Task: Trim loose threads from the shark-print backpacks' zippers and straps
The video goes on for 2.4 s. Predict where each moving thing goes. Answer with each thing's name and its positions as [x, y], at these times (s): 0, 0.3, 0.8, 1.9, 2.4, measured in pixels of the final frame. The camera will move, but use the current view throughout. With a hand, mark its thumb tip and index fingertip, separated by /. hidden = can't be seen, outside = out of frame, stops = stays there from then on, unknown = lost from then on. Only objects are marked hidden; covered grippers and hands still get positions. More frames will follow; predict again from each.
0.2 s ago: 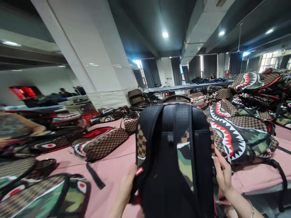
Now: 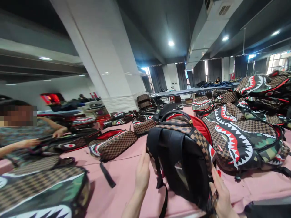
shark-print checkered backpack: [182, 160] [185, 159] [180, 170] [173, 178] [174, 174]
left hand: [147, 152]/[149, 145] [158, 145]/[157, 135] [151, 151]/[153, 142] [169, 181]/[171, 184] [157, 187]/[161, 191]
right hand: [212, 182]/[213, 167] [211, 186]/[212, 170] outside/[181, 211] [182, 193]/[178, 193] [176, 196]/[176, 201]

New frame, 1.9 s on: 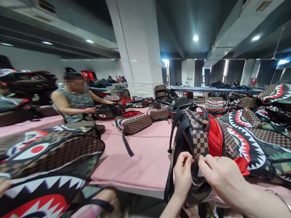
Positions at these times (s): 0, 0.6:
left hand: [191, 157]/[191, 160] [183, 157]/[184, 162]

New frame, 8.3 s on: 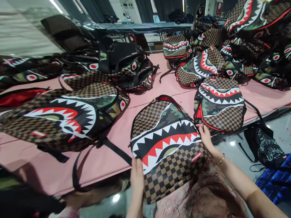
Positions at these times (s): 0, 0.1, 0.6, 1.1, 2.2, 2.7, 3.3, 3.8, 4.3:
small thread snips: hidden hidden [216, 164] [209, 162] [215, 156] [205, 154] [204, 156] [200, 157] [199, 160]
right hand: [201, 126]/[197, 126] [206, 130]/[203, 130] [216, 167]/[214, 167] [208, 163]/[209, 164] [215, 158]/[212, 155] [210, 153]/[207, 152] [209, 153]/[207, 153] [203, 155]/[201, 155] [203, 159]/[202, 158]

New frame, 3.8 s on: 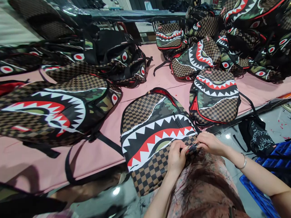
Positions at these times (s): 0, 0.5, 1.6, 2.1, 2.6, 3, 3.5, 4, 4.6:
shark-print checkered backpack: [158, 139] [158, 140] [157, 142] [155, 143] [155, 143] [157, 142] [155, 142] [154, 142] [149, 143]
small thread snips: [193, 147] [192, 150] [190, 154] [190, 162] [200, 151] [194, 150] [188, 153] [187, 152] [185, 154]
left hand: [185, 147]/[186, 151] [174, 148]/[175, 149] [178, 156]/[182, 156] [179, 158]/[183, 158] [175, 170]/[178, 170] [174, 168]/[175, 166] [172, 168]/[174, 167] [175, 167]/[176, 166] [171, 167]/[174, 167]
right hand: [196, 145]/[195, 145] [196, 149]/[195, 148] [195, 154]/[194, 154] [191, 164]/[191, 162] [201, 153]/[199, 150] [198, 148]/[196, 146] [191, 151]/[190, 150] [191, 150]/[192, 151] [189, 151]/[190, 152]

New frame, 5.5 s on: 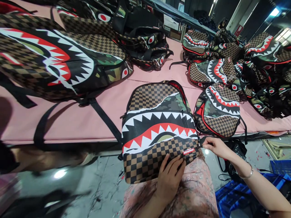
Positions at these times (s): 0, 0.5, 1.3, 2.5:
right hand: [204, 146]/[205, 148] [202, 145]/[203, 147] [194, 148]/[195, 149] [191, 148]/[191, 149]

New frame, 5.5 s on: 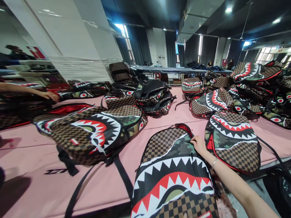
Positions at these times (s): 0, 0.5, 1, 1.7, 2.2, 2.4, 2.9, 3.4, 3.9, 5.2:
shark-print checkered backpack: [172, 179] [175, 172] [180, 175] [180, 185] [184, 185] [184, 185] [184, 183] [184, 184] [182, 185] [186, 181]
small thread snips: hidden hidden hidden [184, 200] [171, 214] [170, 214] outside [173, 198] [156, 217] hidden
right hand: [192, 141]/[191, 141] [233, 150]/[230, 147] [215, 175]/[213, 166] [182, 204]/[179, 197] [180, 213]/[175, 209] [179, 212]/[175, 209] [176, 215]/[172, 214] [171, 205]/[169, 202] outside/[162, 216] unknown

